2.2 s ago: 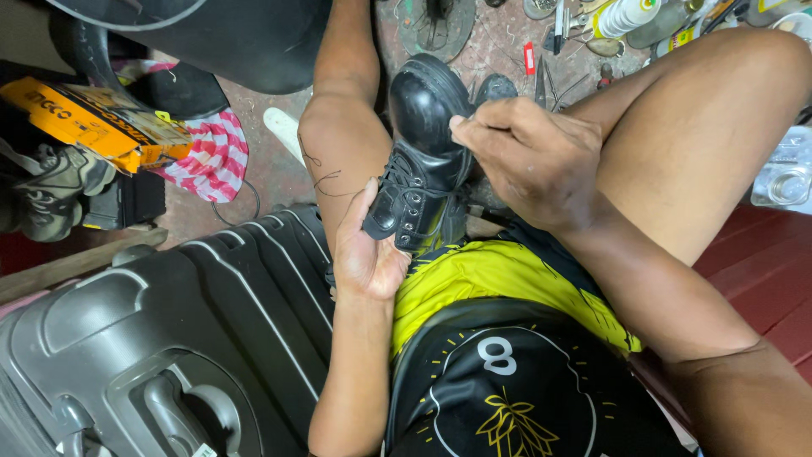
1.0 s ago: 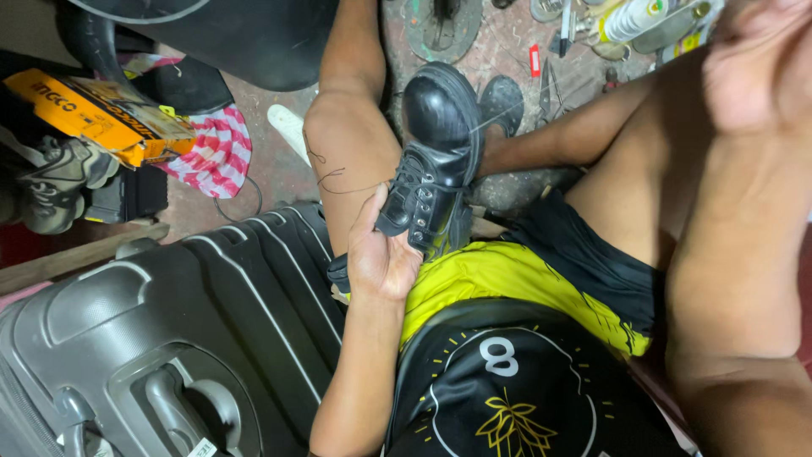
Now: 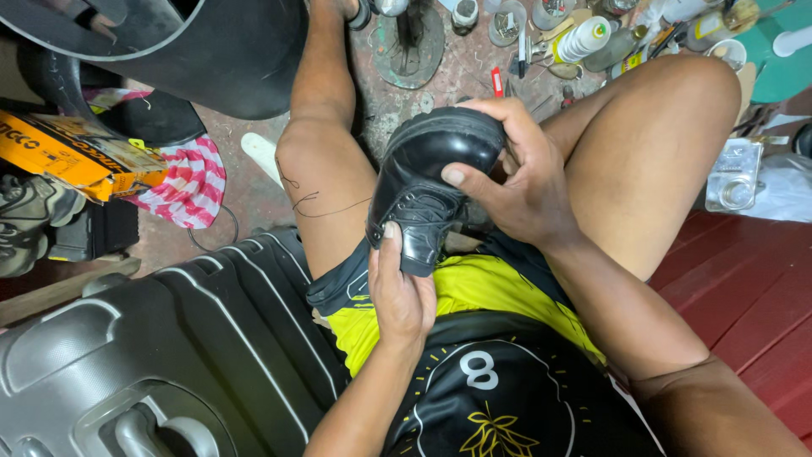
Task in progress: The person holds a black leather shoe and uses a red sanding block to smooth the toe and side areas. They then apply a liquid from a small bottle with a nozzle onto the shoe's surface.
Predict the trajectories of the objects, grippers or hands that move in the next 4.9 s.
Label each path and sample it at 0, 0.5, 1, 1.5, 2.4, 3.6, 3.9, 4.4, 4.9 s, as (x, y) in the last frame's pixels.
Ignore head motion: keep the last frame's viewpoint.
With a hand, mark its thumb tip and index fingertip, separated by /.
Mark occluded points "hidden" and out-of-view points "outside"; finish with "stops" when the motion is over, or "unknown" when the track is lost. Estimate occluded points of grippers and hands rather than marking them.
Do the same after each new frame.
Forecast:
black leather shoe: (429, 184) (430, 187) (440, 188) (444, 230) (440, 251) (426, 252) (417, 275) (408, 290) (411, 276)
left hand: (386, 227)/(401, 200) (381, 218)/(402, 197) (406, 221)/(359, 172) (456, 238)/(420, 160) (417, 230)/(427, 171) (390, 232)/(415, 172) (381, 259)/(415, 187) (371, 270)/(407, 201) (378, 256)/(411, 182)
right hand: (449, 172)/(464, 112) (430, 218)/(455, 142) (434, 222)/(447, 159) (436, 231)/(442, 158) (454, 143)/(437, 168) (436, 195)/(423, 178) (424, 245)/(402, 208) (411, 288)/(391, 224) (414, 256)/(394, 210)

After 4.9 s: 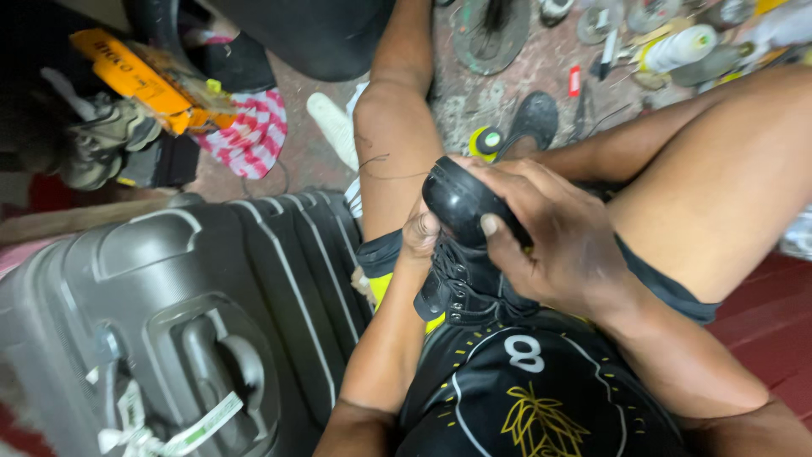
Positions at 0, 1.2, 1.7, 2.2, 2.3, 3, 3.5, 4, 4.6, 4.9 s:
black leather shoe: (467, 244) (454, 196) (444, 207) (448, 228) (457, 202) (435, 186) (416, 215) stops
small translucent glue bottle with nozzle: hidden hidden (568, 23) outside outside (610, 112) (560, 153) (542, 157) (531, 154) (534, 151)
left hand: (433, 222)/(471, 159) (435, 148)/(451, 143) (424, 169)/(428, 164) (427, 191)/(422, 171) (430, 172)/(432, 149) (465, 187)/(425, 121) (450, 215)/(407, 151) (451, 223)/(412, 155) (453, 223)/(415, 152) (451, 219)/(411, 147)
right hand: (483, 217)/(474, 168) (615, 67)/(615, 67) (571, 28)/(579, 20) outside outside (599, 125)/(626, 86) (552, 161)/(566, 121) (541, 168)/(552, 119) (531, 178)/(530, 118) (541, 173)/(534, 116)

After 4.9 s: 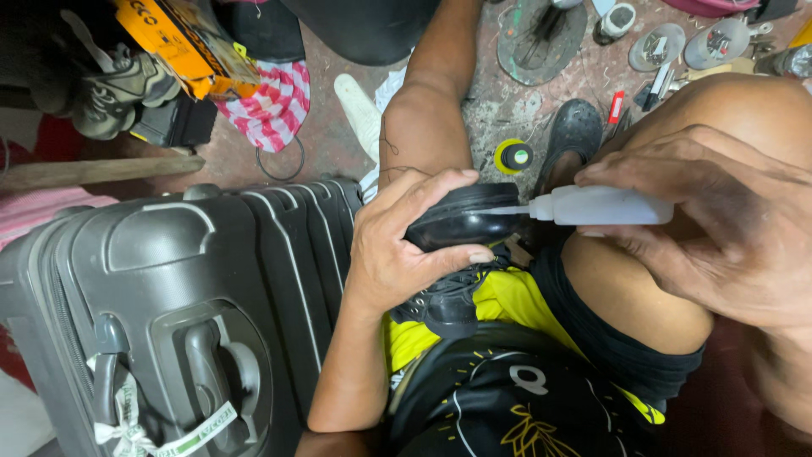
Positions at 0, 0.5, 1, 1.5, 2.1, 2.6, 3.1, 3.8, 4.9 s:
black leather shoe: (459, 248) (452, 246) (449, 247) (441, 245) (434, 239) (422, 232) (471, 272) (478, 277) (483, 279)
small translucent glue bottle with nozzle: (596, 206) (601, 207) (595, 209) (597, 203) (597, 201) (593, 202) (558, 186) (546, 186) (547, 178)
left hand: (491, 254)/(465, 173) (483, 254)/(455, 171) (477, 254)/(451, 170) (466, 249)/(442, 167) (455, 242)/(430, 160) (425, 229)/(408, 148) (437, 244)/(451, 168) (502, 267)/(486, 200) (500, 265)/(454, 210)
right hand: (596, 227)/(607, 171) (603, 233)/(611, 177) (589, 226)/(608, 170) (584, 218)/(607, 169) (587, 215)/(605, 165) (594, 221)/(616, 172) (512, 212)/(524, 167) (509, 217)/(515, 204) (517, 213)/(529, 208)

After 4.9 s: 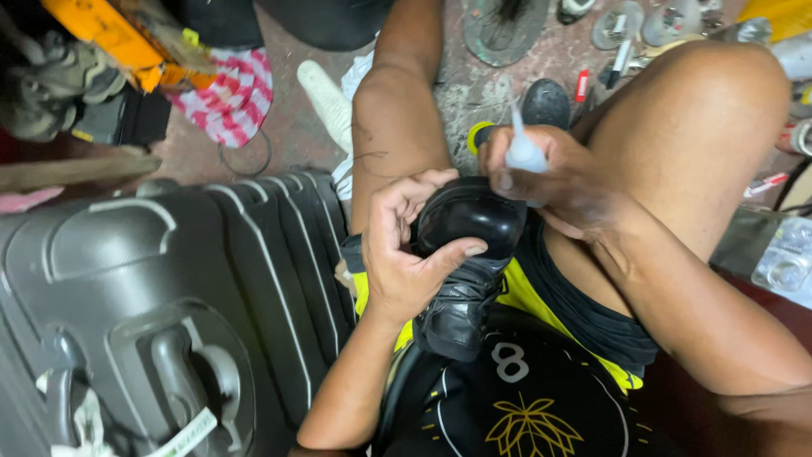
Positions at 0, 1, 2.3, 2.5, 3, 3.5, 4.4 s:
black leather shoe: (464, 260) (421, 249) (414, 250) (414, 248) (417, 250) (428, 257) (408, 187)
small translucent glue bottle with nozzle: (524, 152) (546, 176) (491, 224) (491, 226) (518, 230) (536, 194) (540, 150)
left hand: (482, 244)/(432, 190) (394, 217)/(393, 149) (376, 219)/(383, 153) (377, 219)/(384, 153) (376, 216)/(384, 152) (406, 230)/(404, 182) (293, 148)/(307, 124)
right hand: (496, 190)/(508, 185) (536, 202)/(523, 171) (473, 234)/(494, 201) (473, 235)/(495, 202) (501, 243)/(521, 207) (537, 195)/(535, 174) (542, 155)/(531, 131)

